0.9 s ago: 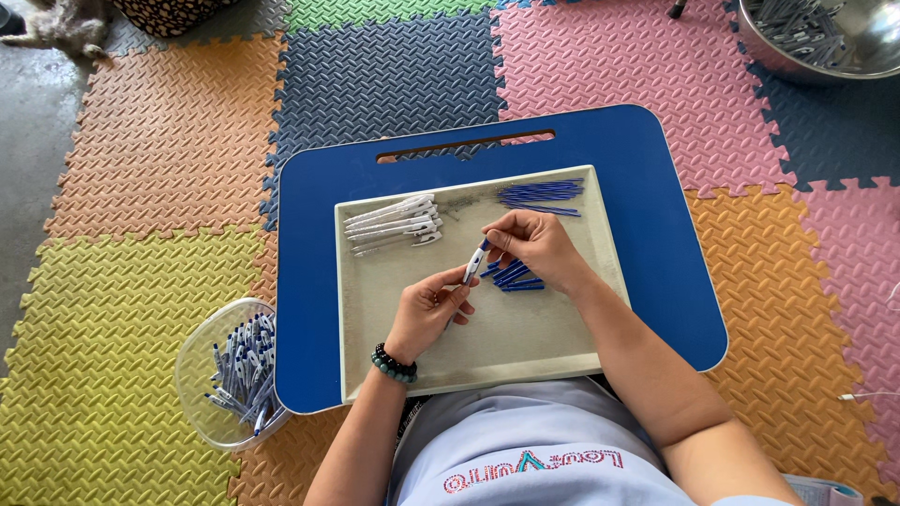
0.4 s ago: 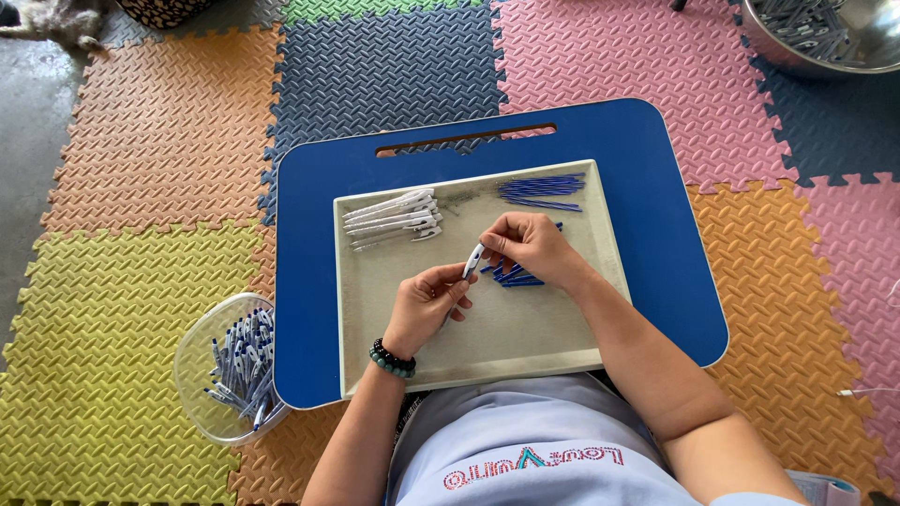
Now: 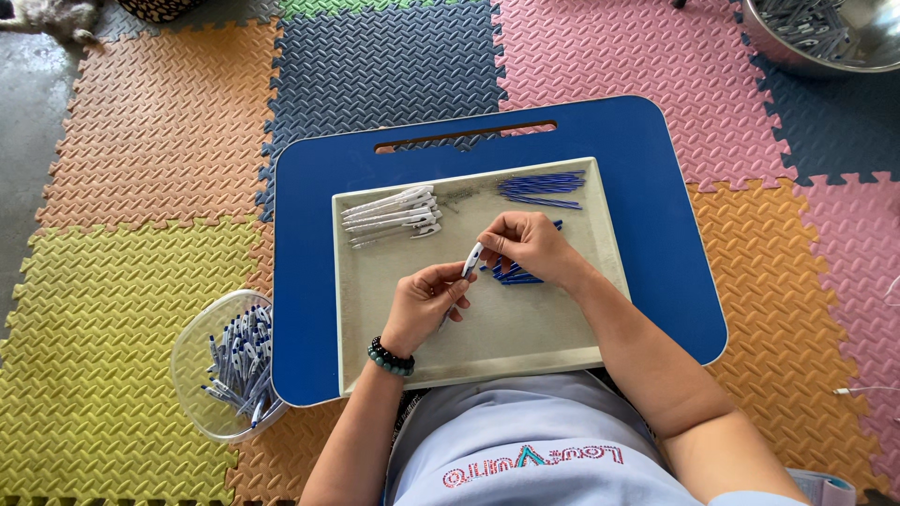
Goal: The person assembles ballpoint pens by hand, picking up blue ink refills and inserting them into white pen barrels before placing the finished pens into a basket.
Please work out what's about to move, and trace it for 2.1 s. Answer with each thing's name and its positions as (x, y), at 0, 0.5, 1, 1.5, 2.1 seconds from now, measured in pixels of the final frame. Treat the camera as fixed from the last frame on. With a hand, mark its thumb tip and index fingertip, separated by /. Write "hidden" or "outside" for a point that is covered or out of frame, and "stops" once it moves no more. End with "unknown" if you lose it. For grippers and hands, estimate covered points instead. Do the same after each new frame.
white and blue ballpoint pen: (464, 275) (438, 269) (219, 335) hidden hidden
white pen barrel: hidden hidden hidden (385, 225) (465, 230)
left hand: (467, 284)/(468, 265) (430, 282)/(433, 264) (243, 315)/(231, 301) (395, 228)/(399, 211) (457, 242)/(463, 227)
right hand: (482, 238)/(483, 247) (486, 225)/(482, 226) (500, 176)/(504, 177) (487, 189)/(496, 188) (493, 192)/(495, 185)

